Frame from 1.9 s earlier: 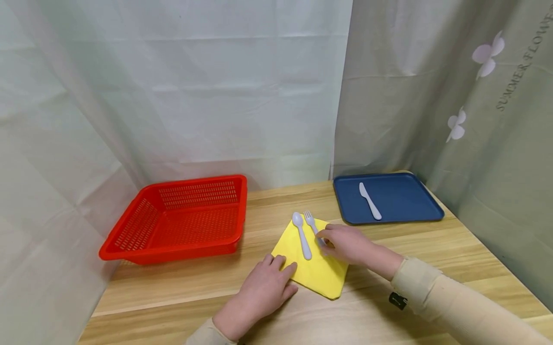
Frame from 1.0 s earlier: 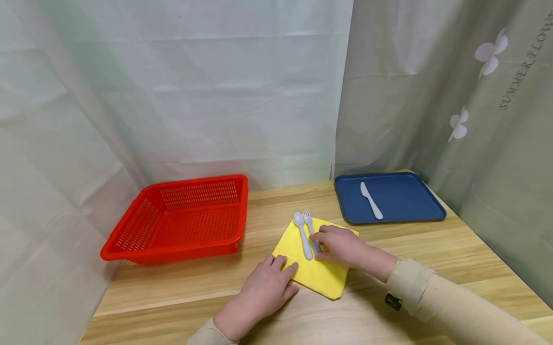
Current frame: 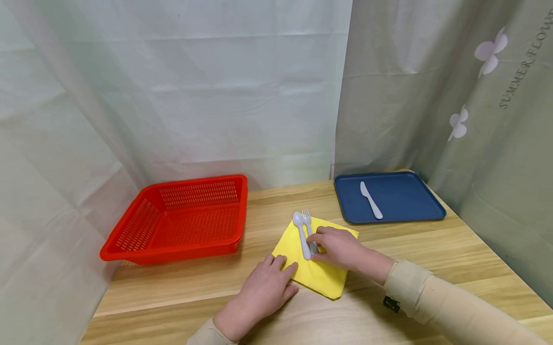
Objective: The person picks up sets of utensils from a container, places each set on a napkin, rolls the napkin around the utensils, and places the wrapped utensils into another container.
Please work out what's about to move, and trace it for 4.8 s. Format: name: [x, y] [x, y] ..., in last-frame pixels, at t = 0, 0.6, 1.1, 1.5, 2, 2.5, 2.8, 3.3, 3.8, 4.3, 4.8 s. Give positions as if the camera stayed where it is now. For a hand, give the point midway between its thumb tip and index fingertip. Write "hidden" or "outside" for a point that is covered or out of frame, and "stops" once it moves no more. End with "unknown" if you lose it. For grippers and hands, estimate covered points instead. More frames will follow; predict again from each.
right hand: [301, 253] [302, 252] [307, 239] [310, 231] [315, 225] [322, 218] [327, 215] [334, 210] [341, 206] [345, 202] [349, 200]

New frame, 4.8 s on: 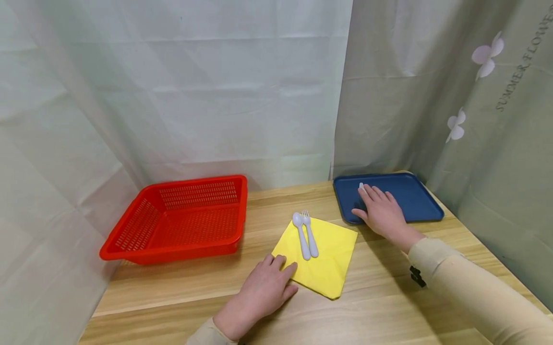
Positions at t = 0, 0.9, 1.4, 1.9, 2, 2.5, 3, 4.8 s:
right hand: [348, 201] [353, 202] [355, 204] [356, 206] [356, 206] [358, 208] [359, 205] [363, 206]

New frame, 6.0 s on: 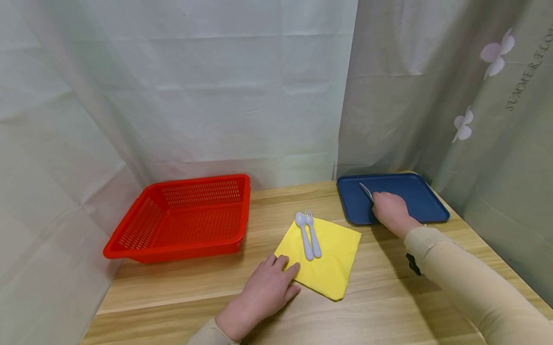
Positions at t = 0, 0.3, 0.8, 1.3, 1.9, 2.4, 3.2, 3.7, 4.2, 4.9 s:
white plastic knife: [367, 193] [367, 193] [365, 192] [362, 191] [358, 190] [353, 191] [345, 197] [341, 200] [335, 208] [328, 219]
right hand: [369, 205] [368, 205] [365, 204] [361, 202] [356, 200] [351, 202] [341, 205] [339, 209] [332, 217] [323, 225]

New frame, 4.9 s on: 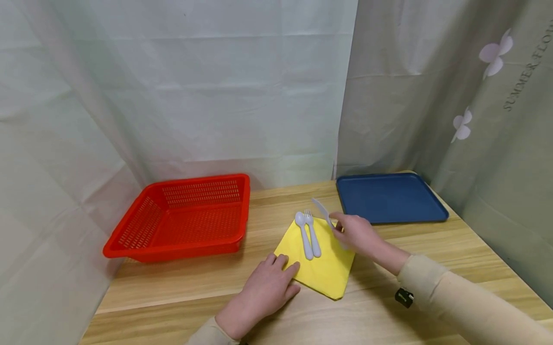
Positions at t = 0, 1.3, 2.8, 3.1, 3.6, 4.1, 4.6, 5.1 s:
white plastic knife: [327, 218] [322, 225] [319, 229] stops
left hand: [290, 279] [290, 279] [289, 277] [288, 276] [287, 274] [298, 280] [305, 288] [303, 293]
right hand: [322, 225] [315, 232] [310, 229] [310, 230] [314, 238] [321, 256] [323, 277] [325, 288]

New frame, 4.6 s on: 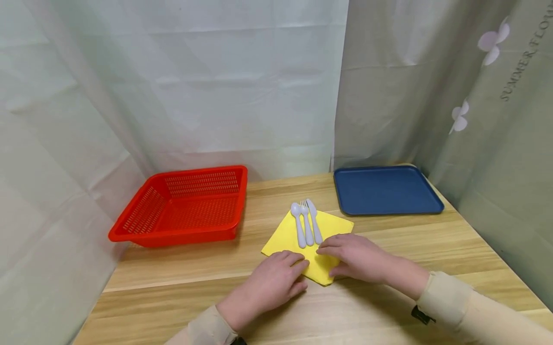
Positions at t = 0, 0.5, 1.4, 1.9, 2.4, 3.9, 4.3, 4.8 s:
yellow napkin: [309, 247] [309, 247] [311, 249] [311, 248] [312, 246] [314, 231] stops
left hand: [298, 275] [296, 280] [297, 281] [301, 279] [300, 265] [292, 226] stops
right hand: [315, 265] [317, 275] [319, 278] [316, 268] [314, 257] [320, 231] stops

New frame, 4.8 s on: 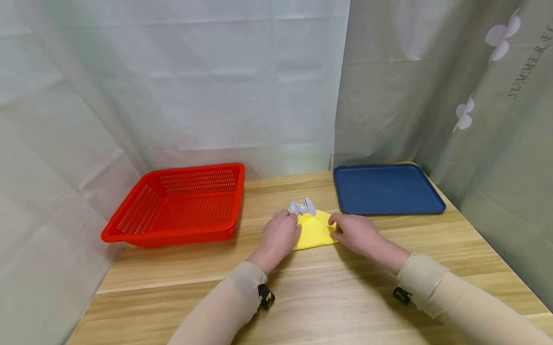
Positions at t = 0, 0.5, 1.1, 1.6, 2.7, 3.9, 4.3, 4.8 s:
yellow napkin: [312, 231] [306, 232] [304, 232] [301, 227] [302, 227] [307, 227] stops
left hand: [288, 228] [288, 228] [288, 223] [297, 245] [305, 252] stops
right hand: [322, 232] [306, 235] [303, 237] [303, 237] [309, 230] [330, 228] [331, 228] [334, 229]

